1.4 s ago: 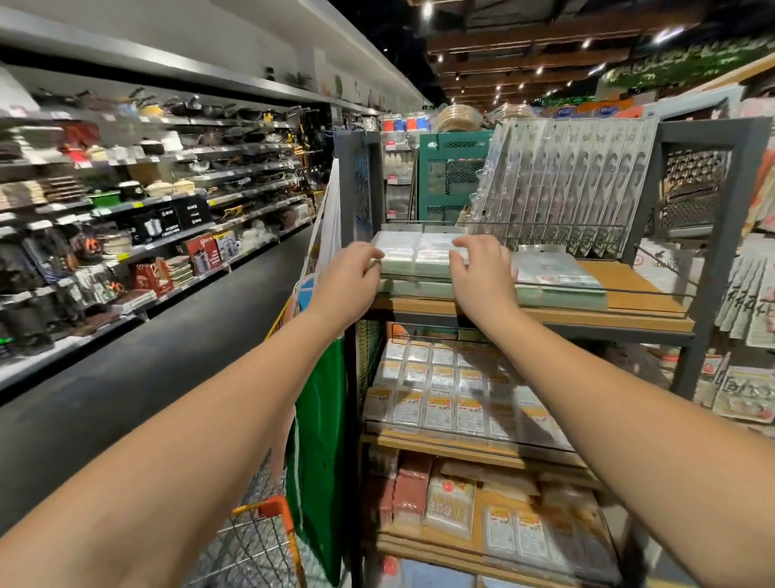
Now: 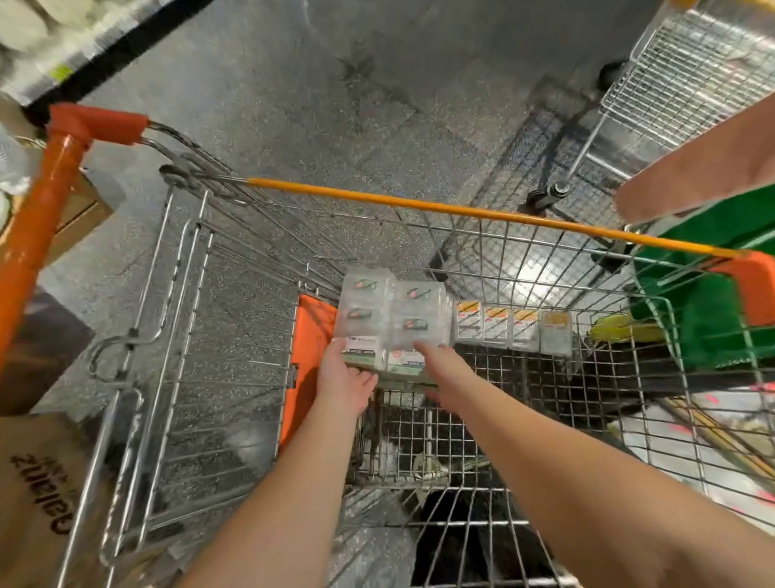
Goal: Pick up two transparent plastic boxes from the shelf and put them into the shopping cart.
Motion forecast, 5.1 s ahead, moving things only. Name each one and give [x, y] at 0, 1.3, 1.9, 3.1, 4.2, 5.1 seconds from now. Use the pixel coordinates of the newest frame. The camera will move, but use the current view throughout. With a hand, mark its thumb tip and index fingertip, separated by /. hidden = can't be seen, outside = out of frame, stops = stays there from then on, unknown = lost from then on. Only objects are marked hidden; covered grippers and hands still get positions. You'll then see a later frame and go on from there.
clear floss box with green base: hidden hidden hidden hidden [670, 541] [367, 317]
clear floss box with green base: hidden hidden hidden hidden [749, 519] [419, 325]

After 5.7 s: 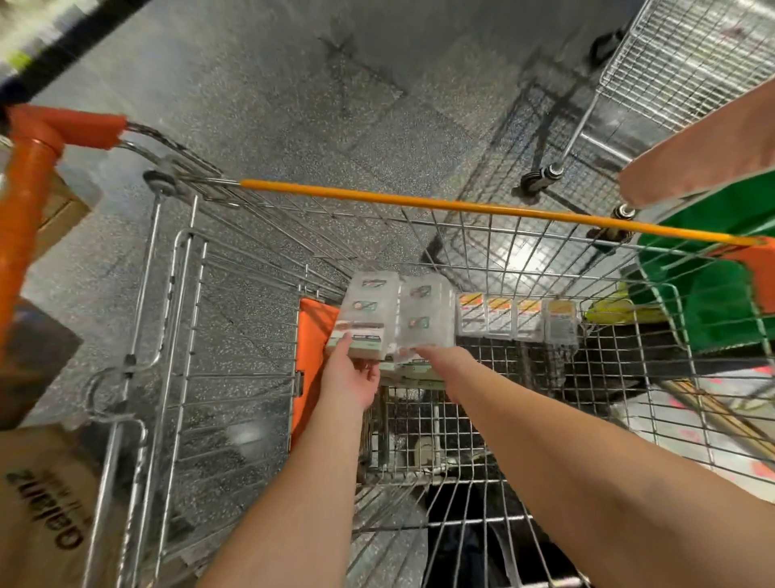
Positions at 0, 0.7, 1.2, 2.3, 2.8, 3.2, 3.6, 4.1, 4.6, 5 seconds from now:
clear floss box with green base: [364, 314] [559, 379] hidden hidden hidden hidden hidden hidden hidden hidden
clear floss box with green base: [425, 315] [624, 330] hidden hidden hidden hidden hidden hidden hidden hidden
left hand: [353, 333]/[360, 339] [519, 411]/[517, 405] unknown
right hand: [412, 346]/[435, 359] [673, 375]/[651, 383] unknown

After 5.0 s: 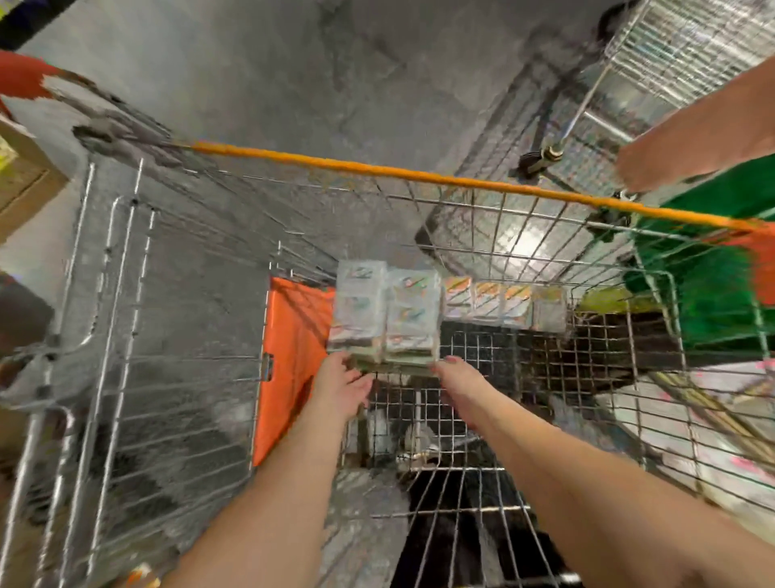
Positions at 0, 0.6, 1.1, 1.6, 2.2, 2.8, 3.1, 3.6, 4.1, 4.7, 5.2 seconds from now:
clear floss box with green base: [358, 306] [355, 304] [373, 328] outside hidden hidden hidden hidden hidden hidden hidden
clear floss box with green base: [413, 315] [411, 312] [447, 349] hidden hidden hidden hidden hidden hidden hidden hidden
left hand: [354, 358]/[353, 368] [340, 325]/[348, 332] [357, 353]/[351, 348] outside unknown
right hand: [425, 363]/[431, 363] [400, 342]/[415, 353] [458, 370]/[453, 384] outside unknown

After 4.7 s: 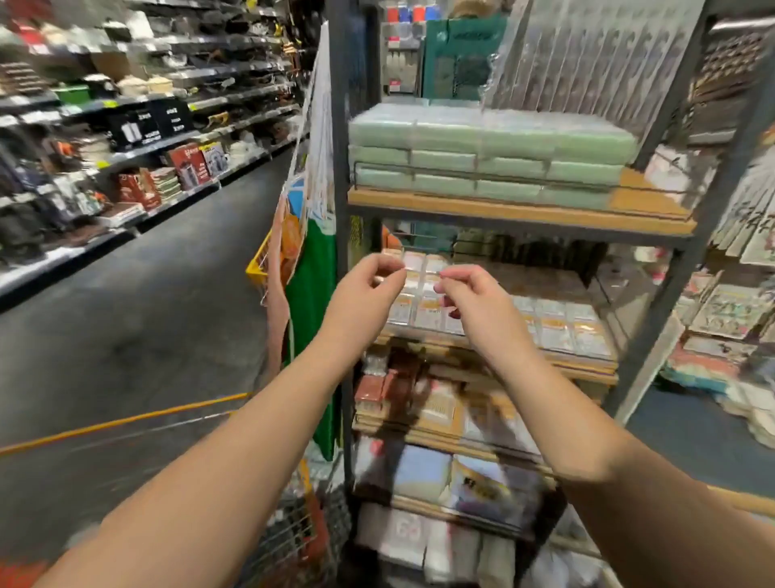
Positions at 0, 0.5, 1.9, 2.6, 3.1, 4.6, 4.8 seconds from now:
clear floss box with green base: hidden outside outside [50, 524] [231, 335] [366, 122] [370, 121]
clear floss box with green base: hidden [42, 579] [95, 575] [133, 492] [317, 334] [436, 121] [431, 121]
left hand: [406, 276]/[409, 273] [121, 527]/[126, 532] outside [47, 557]/[61, 554] [220, 375]/[240, 372] [357, 140]/[328, 114] [365, 139]/[359, 112]
right hand: [441, 280]/[435, 276] [185, 511]/[179, 519] outside [162, 499]/[161, 516] [351, 353]/[338, 362] [437, 151]/[476, 113] [437, 146]/[461, 111]

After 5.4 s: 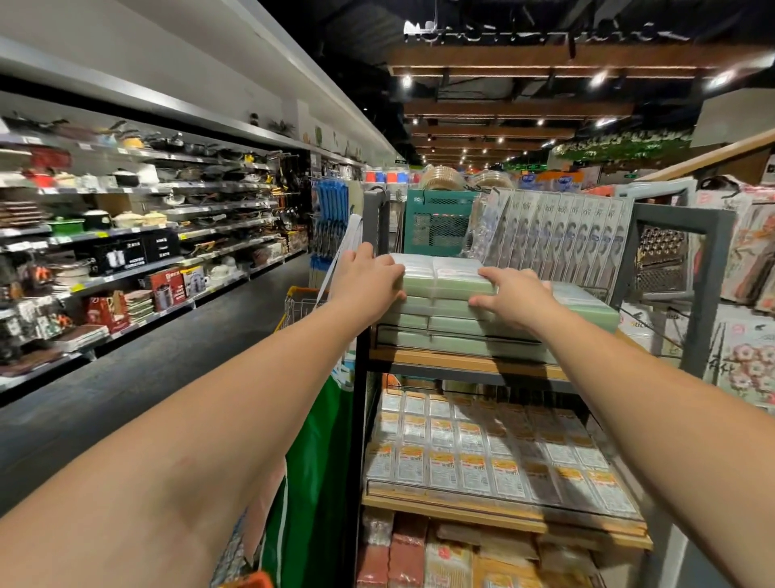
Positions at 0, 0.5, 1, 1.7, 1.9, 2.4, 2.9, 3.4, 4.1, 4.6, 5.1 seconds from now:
clear floss box with green base: hidden hidden hidden outside outside outside outside outside outside [442, 390] [583, 290]
clear floss box with green base: hidden hidden hidden outside outside outside outside outside outside [559, 435] [703, 322]
left hand: [410, 288]/[399, 275] [382, 323]/[372, 308] [192, 544]/[191, 538] outside outside outside outside outside outside [449, 456]/[446, 430] [580, 311]/[573, 307]
right hand: [467, 294]/[480, 267] [443, 328]/[452, 299] [225, 546]/[215, 547] outside outside outside outside outside outside [568, 437]/[541, 443] [698, 328]/[668, 341]

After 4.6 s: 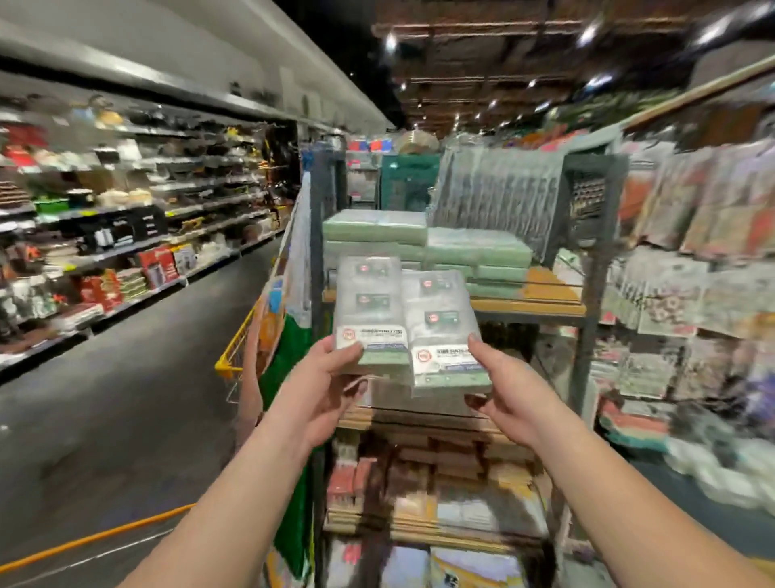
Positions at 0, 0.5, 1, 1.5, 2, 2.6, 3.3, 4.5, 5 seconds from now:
clear floss box with green base: [371, 310] [490, 226] [512, 207] [526, 213] [536, 218] [565, 219] [544, 258] hidden hidden
clear floss box with green base: [441, 327] [549, 236] [568, 219] [569, 234] [549, 269] [587, 264] [587, 264] hidden hidden
left hand: [363, 350]/[367, 336] [475, 239]/[476, 238] [513, 212]/[507, 212] [531, 216]/[527, 216] [540, 217]/[536, 218] [559, 218]/[539, 217] [545, 264]/[540, 269] [192, 491]/[193, 485] outside
right hand: [461, 337]/[448, 348] [573, 250]/[553, 264] [577, 214]/[586, 214] [561, 242]/[573, 229] [553, 278]/[556, 272] [588, 221]/[575, 229] [575, 258]/[565, 255] [219, 480]/[217, 498] outside

